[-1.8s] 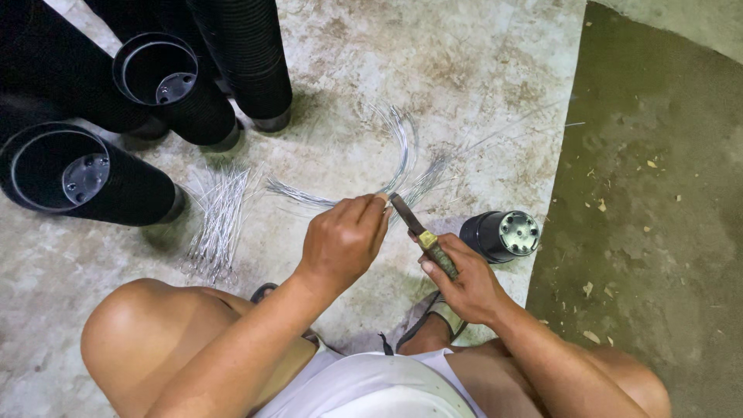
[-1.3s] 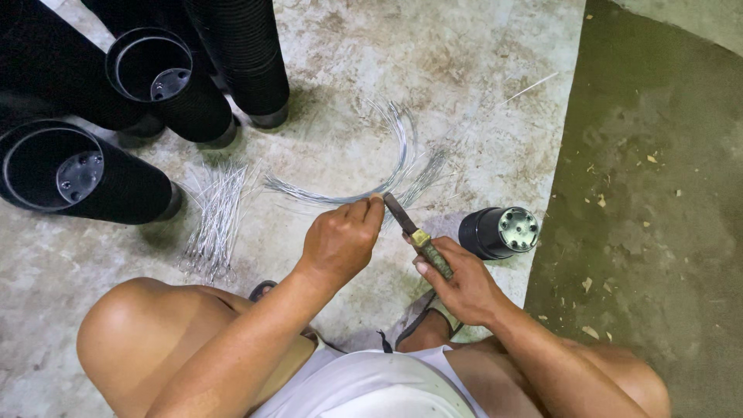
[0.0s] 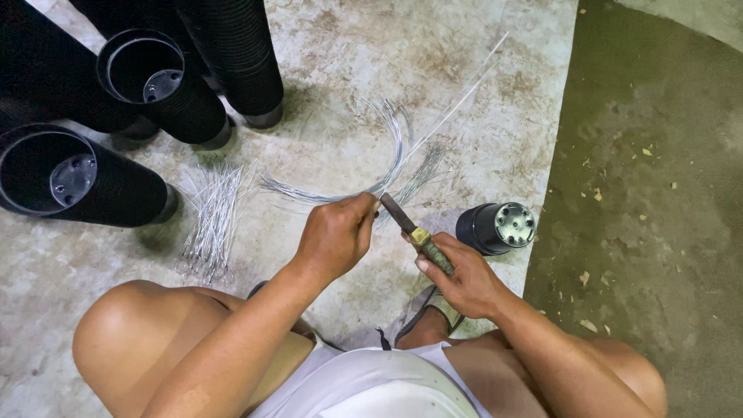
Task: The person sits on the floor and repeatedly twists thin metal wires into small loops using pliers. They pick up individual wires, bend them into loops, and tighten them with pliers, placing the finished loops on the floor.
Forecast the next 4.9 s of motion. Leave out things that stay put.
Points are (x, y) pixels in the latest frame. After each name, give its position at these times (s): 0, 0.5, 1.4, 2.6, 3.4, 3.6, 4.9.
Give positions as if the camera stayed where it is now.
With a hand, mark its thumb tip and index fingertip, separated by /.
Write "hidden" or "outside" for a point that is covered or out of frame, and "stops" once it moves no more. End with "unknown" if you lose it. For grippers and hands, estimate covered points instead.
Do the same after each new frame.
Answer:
twisted multi-strand silver wire: (439, 125) (445, 112) (433, 140) (439, 141) (436, 142) (444, 124) (445, 123)
left hand: (373, 210)/(372, 208) (377, 207)/(385, 211) (374, 207)/(384, 218) (374, 208)/(386, 218) (381, 210)/(390, 221) (384, 214)/(388, 219) (381, 208)/(389, 212)
right hand: (420, 264)/(416, 251) (423, 267)/(414, 247) (422, 270)/(408, 242) (426, 268)/(422, 253) (426, 266)/(426, 258) (428, 264)/(431, 262) (431, 267)/(419, 259)

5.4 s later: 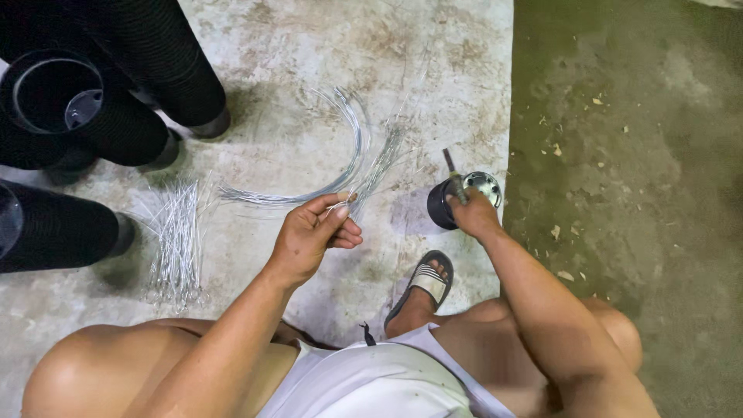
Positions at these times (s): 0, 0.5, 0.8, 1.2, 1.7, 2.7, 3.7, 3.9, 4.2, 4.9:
pliers with yellow-green and pink handles: (457, 181) (485, 186) (485, 180) (480, 193) stops
twisted multi-strand silver wire: (392, 137) (448, 134) (453, 141) (479, 167) (463, 168) (389, 236) (376, 166) (271, 163) (163, 215) hidden
left hand: (343, 210)/(354, 201) (367, 226)/(373, 210) (369, 228)/(373, 212) (380, 236)/(380, 225) (390, 240)/(396, 249) (379, 251)/(379, 253) (329, 233)/(334, 234) (254, 221)/(253, 218) (174, 243)/(168, 239) (258, 222)/(252, 209)
right hand: (449, 198)/(459, 198) (467, 210)/(497, 195) (448, 199)/(460, 181) (392, 226)/(388, 223) (396, 229)/(393, 233) (391, 229)/(386, 235) (388, 229)/(385, 207) (380, 239)/(374, 220) (377, 246)/(370, 228) (422, 217)/(418, 189)

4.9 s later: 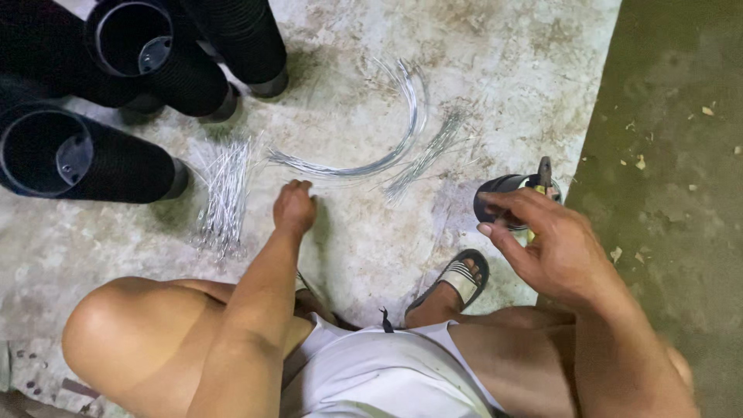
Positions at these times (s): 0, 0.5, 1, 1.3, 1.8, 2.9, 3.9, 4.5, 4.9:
long thin silver wire: hidden hidden (387, 170) (379, 179) (355, 221) (414, 215) (440, 200) (417, 202) (393, 283)
left hand: (311, 197)/(306, 184) (358, 201)/(360, 192) (362, 177)/(363, 179) (336, 196)/(336, 198) (308, 233)/(309, 234) (382, 185)/(386, 184) (343, 155)/(291, 110) (337, 137)/(354, 124) (381, 156)/(398, 146)
right hand: (485, 228)/(485, 196) (506, 227)/(509, 196) (504, 231)/(503, 201) (502, 232)/(503, 203) (494, 236)/(495, 208) (509, 202)/(526, 208) (571, 174)/(584, 145) (511, 211)/(511, 173) (446, 241)/(432, 220)

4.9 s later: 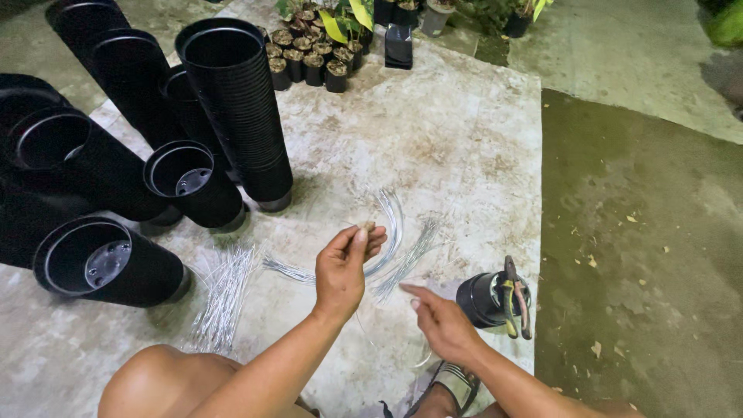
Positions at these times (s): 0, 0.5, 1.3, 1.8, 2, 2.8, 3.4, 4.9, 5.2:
long thin silver wire: (371, 343) (396, 313) (420, 284) (394, 289) (376, 297) (377, 274) (379, 280) (390, 270) (378, 263)
left hand: (362, 233)/(374, 227) (405, 265)/(408, 262) (411, 278)/(415, 275) (387, 249)/(396, 249) (368, 233)/(378, 232) (325, 228)/(335, 225) (307, 240)/(316, 238) (414, 293)/(414, 287) (410, 288)/(411, 290)
right hand: (415, 305)/(402, 289) (432, 269)/(434, 249) (431, 266)/(432, 255) (406, 286)/(408, 269) (376, 310)/(380, 290) (433, 295)/(437, 287) (453, 301)/(457, 294) (420, 293)/(420, 297) (420, 295)/(416, 297)

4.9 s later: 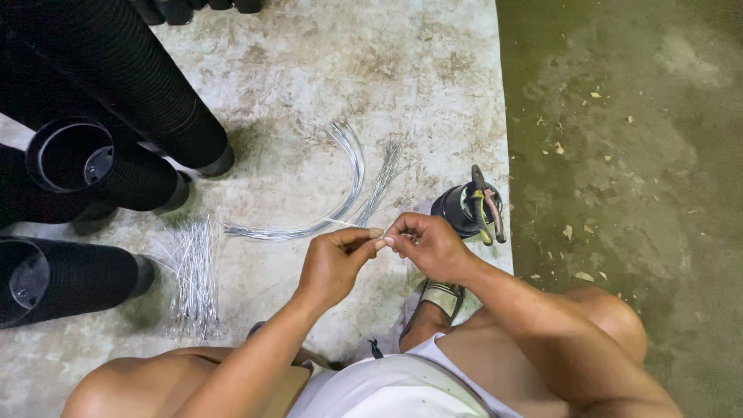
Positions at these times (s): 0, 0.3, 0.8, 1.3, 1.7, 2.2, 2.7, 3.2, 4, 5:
long thin silver wire: (351, 225) (337, 221) (329, 219) (344, 214) (345, 222) (337, 220) (342, 195) (338, 210) (350, 230) (400, 236)
left hand: (381, 244)/(381, 237) (376, 239)/(379, 240) (372, 239)/(373, 238) (377, 246)/(373, 250) (376, 245)/(369, 261) (373, 256)/(367, 263) (378, 255)/(372, 271) (377, 255)/(370, 261) (376, 254)/(375, 265) (377, 253)/(383, 248)
right hand: (389, 241)/(390, 245) (390, 243)/(386, 245) (389, 240)/(387, 244) (388, 251)/(384, 250) (389, 253)/(388, 245) (389, 259)/(383, 256) (391, 262)/(390, 257) (397, 256)/(391, 249) (388, 256)/(388, 251) (442, 204)/(465, 220)

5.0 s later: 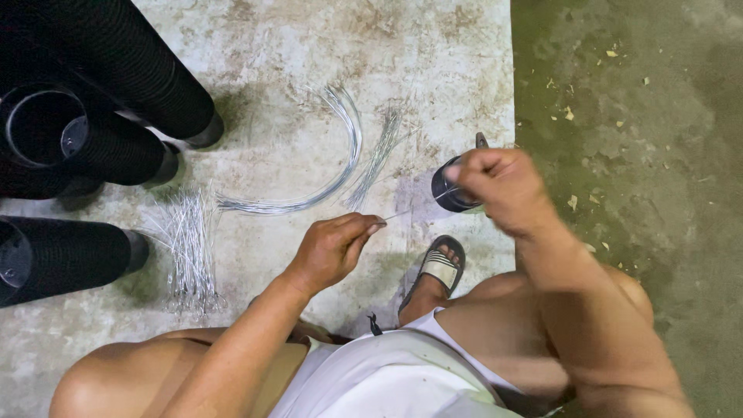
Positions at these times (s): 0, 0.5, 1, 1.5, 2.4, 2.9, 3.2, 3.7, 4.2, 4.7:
long thin silver wire: (401, 214) (457, 197) (269, 129) (228, 91) (283, 87) (353, 98) (389, 143) (391, 166) (401, 165) (387, 168)
short thin silver wire: hidden hidden hidden (370, 161) (336, 213) (394, 163) (424, 146) (398, 160) (406, 156) (392, 159)
left hand: (375, 232)/(382, 226) (379, 252)/(384, 242) (271, 174)/(295, 174) (241, 158)/(261, 143) (285, 171)/(301, 160) (319, 202)/(332, 191) (335, 220)/(348, 212) (338, 220)/(353, 225) (352, 226)/(370, 231) (353, 231)/(374, 231)
right hand: (446, 179)/(471, 196) (516, 122)/(524, 145) (415, 191)/(411, 187) (359, 194)/(345, 181) (322, 270)/(299, 264) (405, 130)/(421, 106) (439, 111)/(454, 78) (438, 111)/(433, 94) (439, 107)/(437, 97) (426, 110)/(432, 93)

